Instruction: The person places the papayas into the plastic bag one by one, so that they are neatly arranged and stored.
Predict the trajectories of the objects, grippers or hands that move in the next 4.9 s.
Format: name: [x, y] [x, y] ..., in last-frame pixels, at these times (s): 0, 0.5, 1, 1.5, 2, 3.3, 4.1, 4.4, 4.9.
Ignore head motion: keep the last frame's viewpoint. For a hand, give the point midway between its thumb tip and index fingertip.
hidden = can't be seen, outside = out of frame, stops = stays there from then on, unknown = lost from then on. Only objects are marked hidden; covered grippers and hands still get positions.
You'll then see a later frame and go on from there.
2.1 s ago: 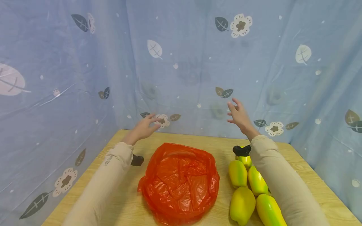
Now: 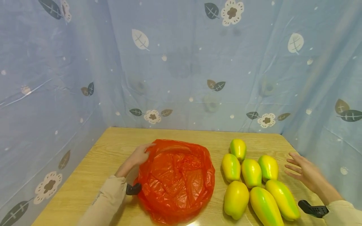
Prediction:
yellow-green papaya: [268, 168] [268, 168] [268, 167] [271, 164] [276, 151] [231, 132] [205, 136] [195, 137] [184, 143]
right hand: [292, 154] [280, 162] [277, 163] [281, 159] [286, 148] [240, 126] [212, 129] [202, 130] [188, 136]

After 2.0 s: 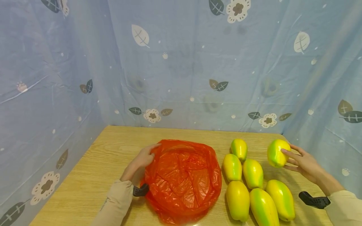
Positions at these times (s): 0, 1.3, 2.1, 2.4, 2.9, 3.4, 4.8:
yellow-green papaya: [278, 153] [234, 134] [208, 137] [198, 138] [185, 144] [174, 151] [167, 157]
right hand: [289, 150] [243, 127] [214, 130] [204, 131] [189, 137] [178, 143] [171, 149]

